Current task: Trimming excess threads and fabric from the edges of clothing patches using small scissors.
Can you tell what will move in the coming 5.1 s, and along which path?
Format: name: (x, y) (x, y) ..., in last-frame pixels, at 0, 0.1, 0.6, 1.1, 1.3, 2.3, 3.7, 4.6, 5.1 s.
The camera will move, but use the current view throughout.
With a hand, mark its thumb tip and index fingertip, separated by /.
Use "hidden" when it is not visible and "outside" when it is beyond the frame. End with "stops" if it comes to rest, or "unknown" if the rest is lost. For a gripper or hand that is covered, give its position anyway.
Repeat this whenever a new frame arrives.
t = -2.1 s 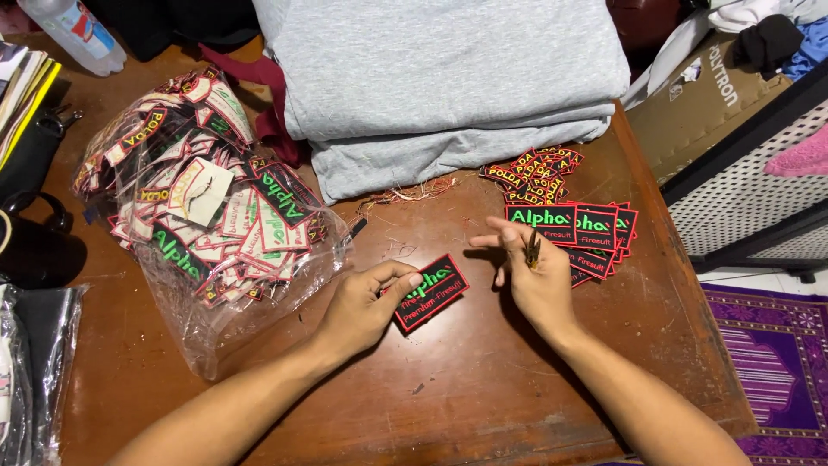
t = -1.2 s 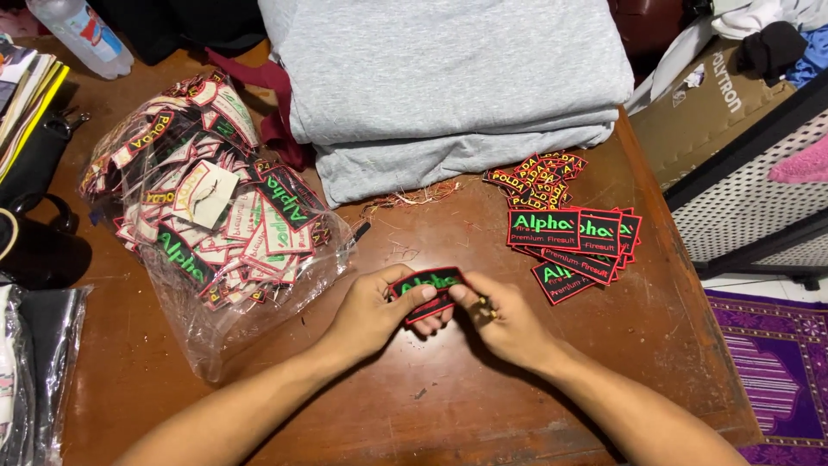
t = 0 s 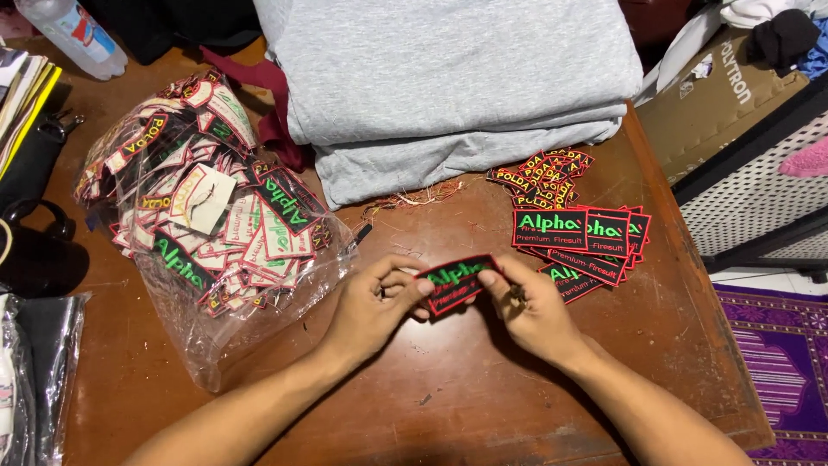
black Alpha patch with red border: (458, 285) (455, 286) (442, 287) (427, 269) (426, 261) (431, 264) (429, 266) (439, 278) (439, 287)
small yellow-handled thread snips: (515, 299) (514, 300) (496, 290) (469, 274) (468, 268) (461, 268) (457, 301) (473, 277) (475, 279)
left hand: (432, 289)/(429, 268) (410, 270)/(426, 279) (422, 285)/(425, 296) (409, 273)/(401, 271) (410, 274)/(395, 267) (417, 281)/(434, 266) (414, 281)/(429, 271) (420, 284)/(431, 276) (421, 285)/(431, 281)
right hand: (475, 268)/(470, 282) (475, 275)/(469, 287) (469, 287)/(466, 255) (474, 290)/(475, 262) (476, 285)/(467, 253) (471, 284)/(466, 257) (480, 309)/(450, 297) (495, 285)/(468, 266) (493, 287)/(465, 269)

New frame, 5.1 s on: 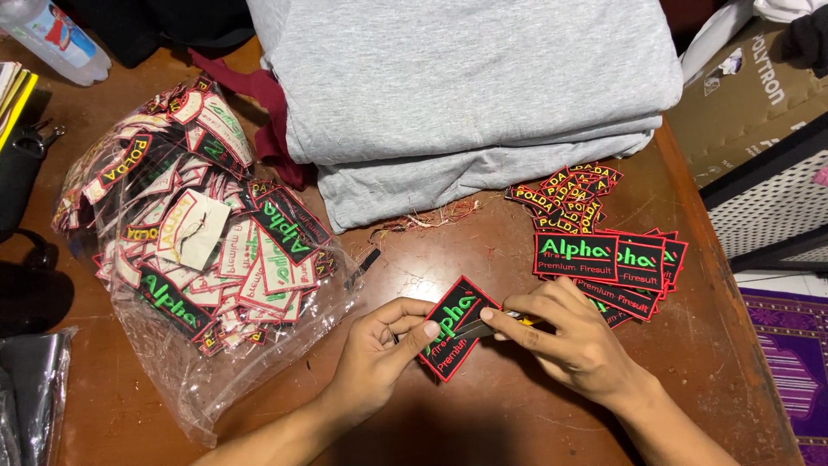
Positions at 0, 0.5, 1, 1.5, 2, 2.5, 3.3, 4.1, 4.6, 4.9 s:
black Alpha patch with red border: (455, 328) (456, 331) (448, 306) (441, 292) (452, 304) (450, 318) (463, 315) (467, 327) (468, 337) (473, 342)
small yellow-handled thread snips: (497, 325) (494, 327) (499, 308) (478, 337) (483, 322) (484, 327) (491, 322) (488, 324) (487, 333) (489, 335)
left hand: (436, 327)/(446, 319) (435, 328)/(438, 305) (427, 314)/(430, 286) (419, 307)/(435, 289) (425, 312)/(432, 303) (429, 311)/(419, 309) (439, 325)/(441, 337) (441, 326)/(441, 342) (442, 326)/(438, 346) (442, 328)/(434, 350)
right hand: (517, 333)/(486, 314) (514, 339)/(482, 319) (507, 322)/(493, 297) (497, 345)/(472, 321) (487, 334)/(471, 306) (489, 339)/(473, 313) (504, 332)/(484, 309) (498, 332)/(482, 312) (499, 339)/(477, 320) (497, 344)/(477, 324)

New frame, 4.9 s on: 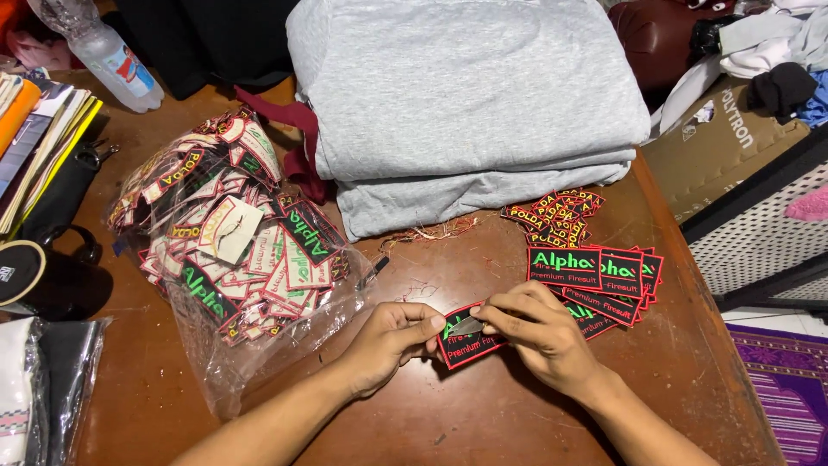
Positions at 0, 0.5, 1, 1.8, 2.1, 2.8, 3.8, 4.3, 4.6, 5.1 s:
black Alpha patch with red border: (472, 335) (475, 339) (462, 283) (463, 299) (463, 304) (462, 302) (461, 300) (465, 307) stops
left hand: (445, 322)/(437, 343) (446, 326)/(441, 343) (442, 307)/(447, 305) (447, 328)/(455, 313) (450, 335)/(453, 315) (454, 340)/(458, 310) (452, 335)/(453, 326) (454, 339)/(458, 329) (455, 340)/(459, 330) (450, 334)/(456, 325)
right hand: (493, 330)/(476, 313) (490, 330)/(476, 316) (495, 319)/(488, 303) (499, 319)/(490, 304) (499, 325)/(485, 314) (501, 330)/(482, 325) (500, 324)/(488, 317) (500, 325)/(487, 319) stops

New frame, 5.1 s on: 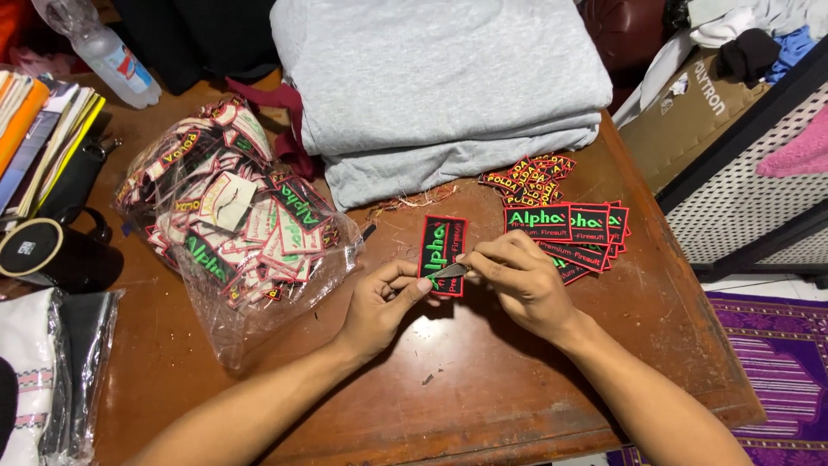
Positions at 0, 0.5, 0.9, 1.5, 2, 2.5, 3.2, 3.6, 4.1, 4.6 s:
black Alpha patch with red border: (442, 256) (434, 243) (443, 254) (458, 282) (452, 305) (445, 291) (447, 278) (445, 278) (450, 302) (436, 283)
small yellow-handled thread snips: (464, 269) (471, 262) (464, 274) (482, 264) (462, 277) (461, 296) (453, 296) (451, 298) (452, 319) (451, 303)
left hand: (429, 280)/(435, 274) (420, 269)/(428, 263) (422, 266)/(428, 260) (432, 275)/(442, 273) (419, 296)/(424, 295) (415, 292)/(423, 288) (413, 294)/(425, 283) (410, 292)/(423, 283) (414, 297)/(424, 287) (401, 285)/(408, 277)
right hand: (474, 266)/(463, 264) (478, 269)/(467, 257) (472, 282)/(461, 263) (480, 263)/(460, 242) (457, 288)/(451, 261) (459, 307)/(439, 287) (462, 306)/(446, 292) (465, 306)/(446, 295) (459, 327)/(443, 322) (460, 310)/(443, 295)

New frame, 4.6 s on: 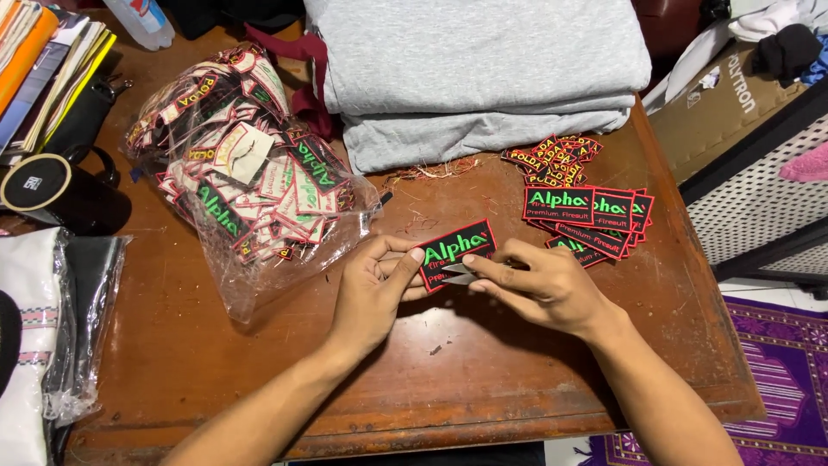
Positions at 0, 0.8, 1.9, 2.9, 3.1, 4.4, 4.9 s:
black Alpha patch with red border: (457, 254) (461, 244) (464, 245) (467, 250) (467, 249) (451, 234) (448, 229)
small yellow-handled thread snips: (474, 274) (472, 272) (476, 273) (473, 274) (474, 275) (479, 262) (484, 250)
left hand: (421, 253)/(428, 246) (429, 259)/(429, 248) (431, 260)/(426, 250) (435, 261)/(430, 252) (436, 264)/(431, 255) (428, 260)/(420, 249) (428, 257)/(426, 237)
right hand: (481, 282)/(466, 266) (476, 278)/(463, 262) (481, 276)/(464, 265) (479, 276)/(465, 267) (478, 278)/(463, 269) (489, 270)/(473, 255) (493, 265)/(482, 244)

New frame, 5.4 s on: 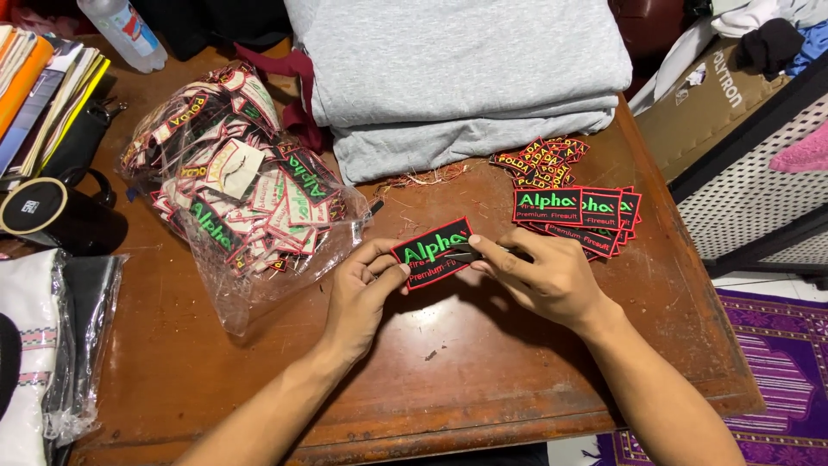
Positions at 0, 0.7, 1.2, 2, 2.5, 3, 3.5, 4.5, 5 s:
black Alpha patch with red border: (435, 254) (427, 269) (425, 262) (424, 261) (426, 263) (426, 264) (427, 266) (426, 262) (423, 260)
small yellow-handled thread snips: (479, 256) (470, 269) (466, 265) (466, 279) (465, 274) stops
left hand: (407, 270)/(412, 247) (426, 266)/(432, 265) (420, 260)/(430, 258) (420, 257)/(425, 255) (422, 262)/(427, 254) (425, 263)/(430, 254) (426, 264)/(430, 258) (424, 260)/(428, 254) (420, 256)/(424, 252)
right hand: (485, 262)/(470, 243) (475, 273)/(460, 254) (472, 273)/(458, 257) (474, 285)/(460, 275) (473, 279)/(457, 267) stops

